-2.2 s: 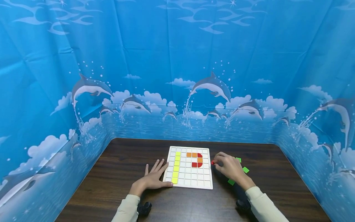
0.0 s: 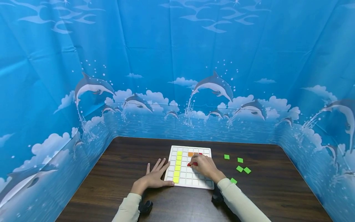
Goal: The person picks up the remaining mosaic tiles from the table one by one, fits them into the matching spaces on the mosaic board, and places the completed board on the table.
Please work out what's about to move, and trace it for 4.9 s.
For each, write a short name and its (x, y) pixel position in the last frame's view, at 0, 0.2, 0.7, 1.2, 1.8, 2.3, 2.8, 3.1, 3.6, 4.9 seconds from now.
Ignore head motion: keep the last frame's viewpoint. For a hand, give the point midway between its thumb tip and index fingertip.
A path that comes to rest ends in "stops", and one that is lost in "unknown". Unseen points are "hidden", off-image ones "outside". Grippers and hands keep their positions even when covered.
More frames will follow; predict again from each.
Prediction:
green square tile: (234, 181) (234, 181) (234, 181) (234, 181) (234, 181) (234, 181) (234, 181) (233, 181) (232, 180) (227, 177)
right hand: (186, 166) (186, 167) (187, 167) (191, 164) (206, 163) (220, 168) (227, 178) (228, 182) (228, 183) (224, 180)

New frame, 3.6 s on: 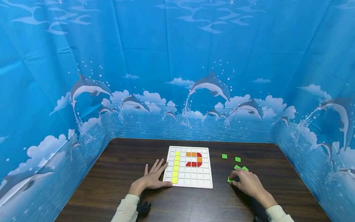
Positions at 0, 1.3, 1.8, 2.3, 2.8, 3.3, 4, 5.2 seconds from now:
green square tile: (230, 179) (225, 176) (218, 173) (210, 169) (203, 168) (197, 169) (189, 169) (188, 169)
right hand: (226, 182) (222, 179) (215, 176) (207, 172) (200, 171) (193, 171) (185, 171) (185, 172)

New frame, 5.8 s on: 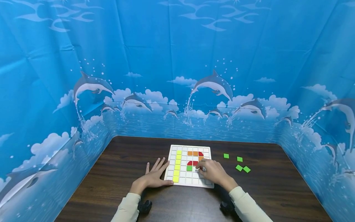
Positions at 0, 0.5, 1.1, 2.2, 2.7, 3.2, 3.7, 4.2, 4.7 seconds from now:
green square tile: (226, 155) (226, 155) hidden (227, 157) (226, 158) (225, 159) (221, 159) (217, 161) (210, 164)
right hand: (193, 171) (204, 168) (216, 161) (223, 160) (223, 160) (221, 161) (218, 162) (213, 165) (206, 168)

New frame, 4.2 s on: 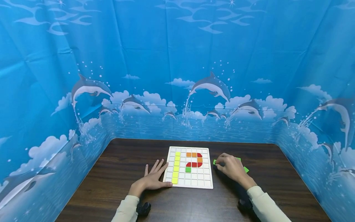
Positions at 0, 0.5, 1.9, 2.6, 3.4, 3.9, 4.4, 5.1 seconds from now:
green square tile: (215, 162) (208, 165) (191, 174) (188, 176) stops
right hand: (212, 165) (205, 169) (187, 176) (184, 179) (186, 179) (190, 179) (207, 172) (230, 169)

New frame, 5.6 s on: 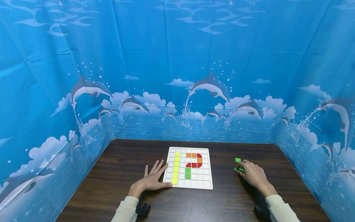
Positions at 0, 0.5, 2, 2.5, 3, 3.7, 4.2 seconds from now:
green square tile: (237, 169) (236, 169) (216, 171) (205, 173) (196, 177) (188, 182) (188, 182)
right hand: (233, 172) (233, 173) (212, 175) (202, 177) (193, 180) (184, 184) (184, 186)

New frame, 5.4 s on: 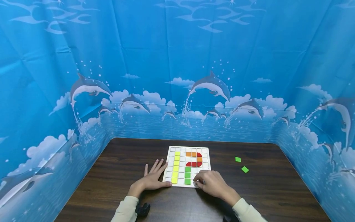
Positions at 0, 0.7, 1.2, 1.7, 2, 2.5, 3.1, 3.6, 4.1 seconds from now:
green square tile: (245, 169) (245, 169) (245, 169) (245, 170) (245, 169) (244, 169) (243, 169) (237, 169) (228, 169)
right hand: (191, 183) (219, 174) (236, 170) (240, 172) (240, 172) (240, 173) (239, 173) (233, 172) (224, 173)

